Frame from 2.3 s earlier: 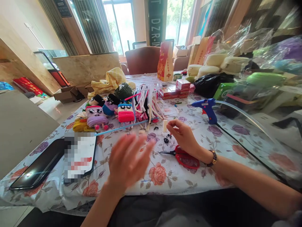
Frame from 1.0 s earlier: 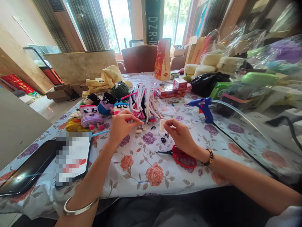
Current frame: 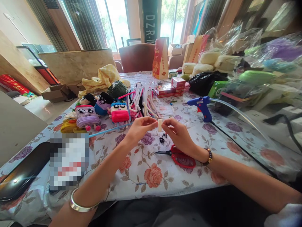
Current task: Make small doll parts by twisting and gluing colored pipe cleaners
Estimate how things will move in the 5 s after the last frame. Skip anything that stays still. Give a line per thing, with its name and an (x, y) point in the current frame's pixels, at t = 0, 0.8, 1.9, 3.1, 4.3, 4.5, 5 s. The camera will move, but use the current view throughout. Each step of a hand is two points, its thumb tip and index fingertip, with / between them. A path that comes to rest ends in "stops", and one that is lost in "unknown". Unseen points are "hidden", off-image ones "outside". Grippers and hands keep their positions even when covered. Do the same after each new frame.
left hand: (162, 123)/(159, 124) (162, 127)/(159, 129) (162, 126)/(159, 129) (162, 129)/(161, 132) (165, 127)/(165, 132) (165, 128)/(165, 135) (165, 127)/(163, 134)
right hand: (162, 125)/(162, 128) (162, 126)/(162, 129) (162, 127)/(162, 130) (163, 124)/(157, 126) (165, 125)/(162, 125) (166, 124)/(163, 124) (166, 123)/(162, 120)

